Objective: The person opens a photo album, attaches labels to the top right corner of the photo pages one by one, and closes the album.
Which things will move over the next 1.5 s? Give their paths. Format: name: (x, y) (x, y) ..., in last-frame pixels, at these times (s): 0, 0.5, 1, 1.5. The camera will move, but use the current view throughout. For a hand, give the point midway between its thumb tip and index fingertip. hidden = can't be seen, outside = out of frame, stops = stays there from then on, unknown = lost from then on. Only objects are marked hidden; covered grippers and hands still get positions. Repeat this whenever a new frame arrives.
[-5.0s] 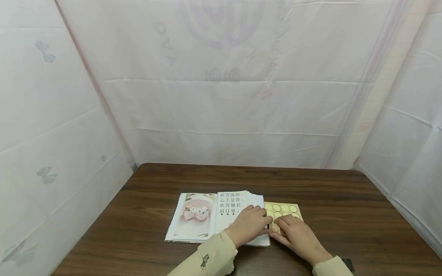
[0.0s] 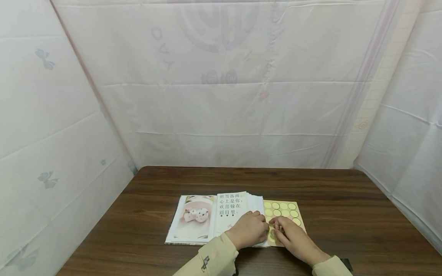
left hand: (259, 234) (259, 235) (247, 224) (229, 216)

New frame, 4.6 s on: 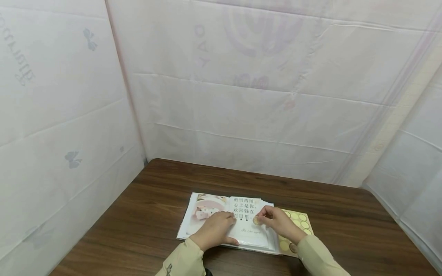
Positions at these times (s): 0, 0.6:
round gold label: (257, 221) (248, 216)
right hand: (253, 221) (244, 215)

